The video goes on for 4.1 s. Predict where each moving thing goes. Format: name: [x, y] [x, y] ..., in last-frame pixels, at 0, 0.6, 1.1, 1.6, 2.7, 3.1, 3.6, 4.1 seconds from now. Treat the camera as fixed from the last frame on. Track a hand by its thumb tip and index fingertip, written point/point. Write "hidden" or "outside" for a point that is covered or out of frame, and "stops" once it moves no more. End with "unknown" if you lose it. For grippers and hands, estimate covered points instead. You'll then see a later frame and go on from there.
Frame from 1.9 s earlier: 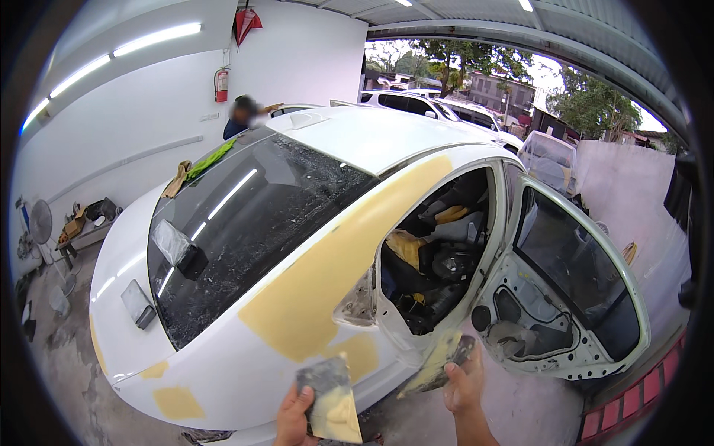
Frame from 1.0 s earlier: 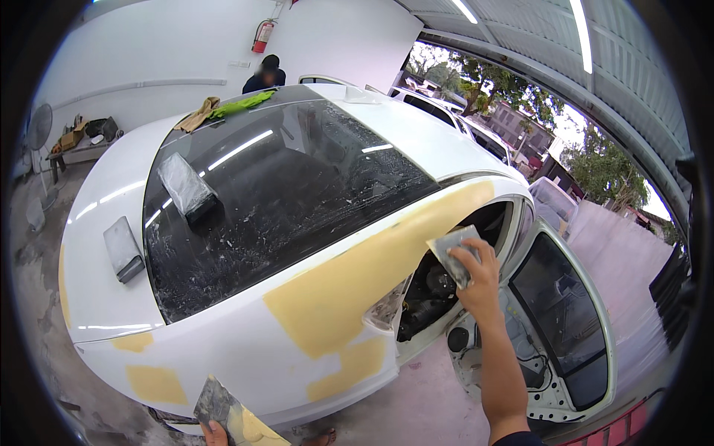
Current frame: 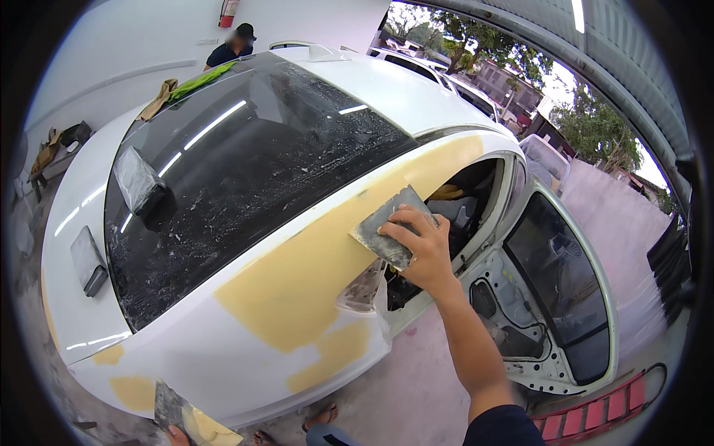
metal spreader with a mound of yellow filler: [192, 421] [306, 387] [302, 368] [317, 390] outside hidden hidden hidden
gray metal spreader with a filler-coated edge: [394, 226] [440, 357] [424, 224] [365, 327] hidden outside hidden hidden
left hand: [173, 427]/[174, 405] [287, 386]/[279, 366] [280, 370]/[271, 338] [291, 400]/[303, 381] outside unknown
right hand: [385, 252]/[383, 232] [428, 383]/[436, 369] [417, 256]/[413, 234] [372, 331]/[356, 298] unknown

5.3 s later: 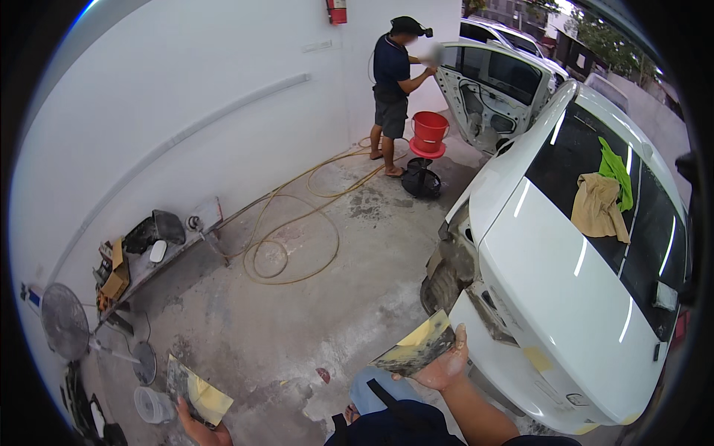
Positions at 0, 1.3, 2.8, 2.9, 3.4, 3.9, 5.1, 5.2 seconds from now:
metal spreader with a mound of yellow filler: [196, 392] [433, 148] [470, 174] [470, 176] [467, 181] [466, 182] stops
gray metal spreader with a filler-coated edge: [417, 345] [439, 177] [468, 194] [464, 194] [462, 197] [457, 198] [460, 192] [463, 193]
left hand: [179, 400]/[182, 388] [436, 141]/[438, 147] [477, 169]/[477, 173] [477, 172]/[477, 175] [476, 178]/[474, 182] [475, 179]/[472, 182] [469, 180]/[471, 185] [468, 180]/[470, 185]
right hand: [462, 324]/[422, 323] [448, 186]/[450, 171] [463, 198]/[474, 189] [461, 197]/[471, 190] [458, 200]/[469, 194] [457, 201]/[465, 195] [456, 196]/[467, 188] [457, 197]/[469, 189]

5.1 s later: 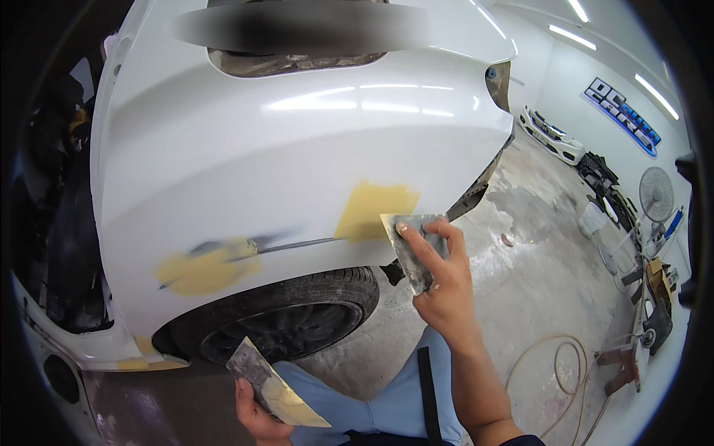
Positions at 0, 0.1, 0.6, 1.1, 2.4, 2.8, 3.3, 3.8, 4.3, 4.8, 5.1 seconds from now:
metal spreader with a mound of yellow filler: [271, 387] [280, 390] [270, 396] [349, 327] [295, 374] [344, 355] [333, 359] [382, 387] [295, 403] [267, 397] [272, 387]
gray metal spreader with a filler-coated edge: [416, 249] [414, 234] [372, 282] [403, 380] [372, 268] [408, 377] [437, 199] [450, 344] [381, 375] [389, 362] [356, 363]
left hand: [233, 382]/[244, 359] [243, 383]/[255, 359] [234, 389]/[243, 365] [321, 345]/[327, 327] [254, 378]/[265, 356] [310, 356]/[313, 341] [299, 354]/[309, 335] [361, 376]/[370, 366] [279, 420]/[262, 402] [263, 422]/[247, 400] [237, 393]/[235, 374]
right hand: [408, 275]/[396, 229] [412, 263]/[397, 216] [366, 297]/[357, 264] [416, 405]/[400, 400] [378, 303]/[345, 266] [396, 406]/[389, 386] [444, 229]/[445, 192] [447, 352]/[431, 327] [394, 391]/[374, 379] [387, 398]/[376, 397] [372, 383]/[344, 377]

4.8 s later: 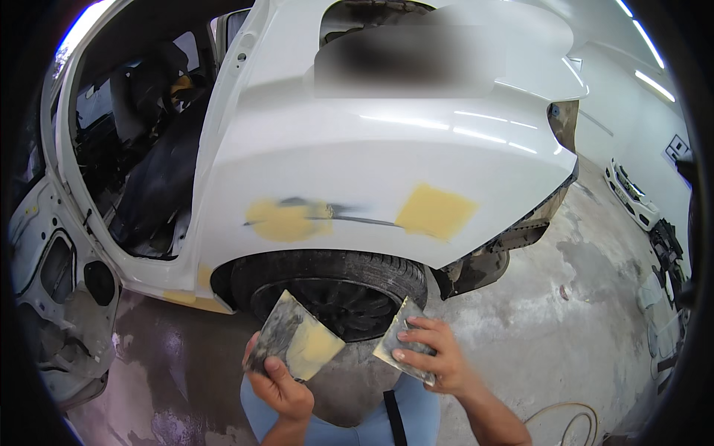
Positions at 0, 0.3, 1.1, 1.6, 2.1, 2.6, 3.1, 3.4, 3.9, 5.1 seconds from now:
metal spreader with a mound of yellow filler: [296, 338] [303, 338] [198, 311] [265, 357] [263, 353] stops
gray metal spreader with a filler-coated edge: [408, 340] [382, 343] [320, 320] [293, 239] [288, 265] [313, 273] [336, 272] [347, 245] [324, 239] [345, 251]
left hand: [282, 356]/[277, 336] [271, 332]/[275, 318] [178, 332]/[178, 311] [241, 357]/[247, 351] [242, 353]/[250, 347] stops
right hand: [395, 376]/[385, 363] [389, 368]/[367, 350] [330, 349]/[331, 306] [276, 268]/[276, 227] [273, 282]/[274, 242] [297, 287]/[304, 248] [314, 286]/[327, 248] [320, 266]/[333, 229] [297, 261]/[306, 223] [317, 272]/[328, 234]

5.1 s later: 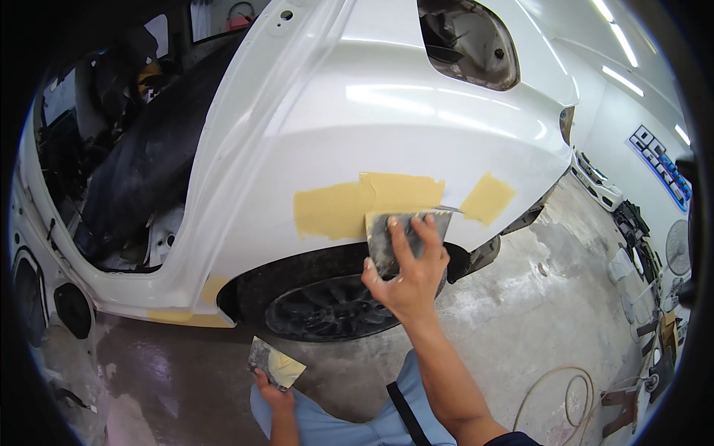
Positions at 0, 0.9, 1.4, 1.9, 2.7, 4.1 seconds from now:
metal spreader with a mound of yellow filler: [276, 363] [274, 365] [277, 365] [280, 364] [283, 363] [312, 373]
gray metal spreader with a filler-coated edge: [407, 240] [405, 219] [425, 269] [423, 256] [351, 261] [468, 263]
left hand: [255, 369]/[258, 357] [253, 371]/[258, 359] [254, 371]/[258, 358] [257, 368]/[263, 357] [260, 370]/[267, 358] [285, 377]/[287, 356]
right hand: [371, 266]/[389, 223] [375, 249]/[380, 208] [395, 297]/[408, 254] [402, 281]/[421, 237] [321, 281]/[322, 251] [514, 287]/[471, 247]

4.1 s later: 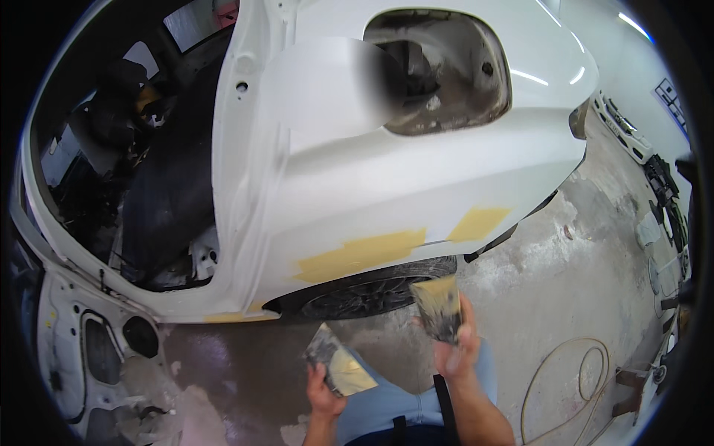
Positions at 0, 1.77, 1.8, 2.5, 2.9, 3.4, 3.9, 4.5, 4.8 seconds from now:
metal spreader with a mound of yellow filler: [339, 361] [199, 333] [197, 334] [208, 356] [198, 342] [214, 348] [215, 344] [229, 353] [293, 365]
gray metal spreader with a filler-coated edge: [437, 308] [353, 290] [344, 293] [410, 283] [367, 283] [391, 309] [384, 280] [323, 353] [337, 406]
left hand: [319, 366]/[320, 349] [187, 302]/[211, 296] [185, 298]/[207, 294] [188, 317]/[206, 318] [180, 308]/[203, 304] [194, 314]/[221, 304] [196, 315]/[224, 306] [219, 319]/[237, 309] [275, 343]/[285, 333]
right hand: [468, 334]/[446, 289] [333, 295]/[362, 267] [320, 295]/[348, 269] [397, 299]/[411, 271] [347, 293]/[377, 270] [367, 323]/[395, 292] [367, 299]/[395, 260] [291, 375]/[310, 350] [315, 427]/[312, 400]

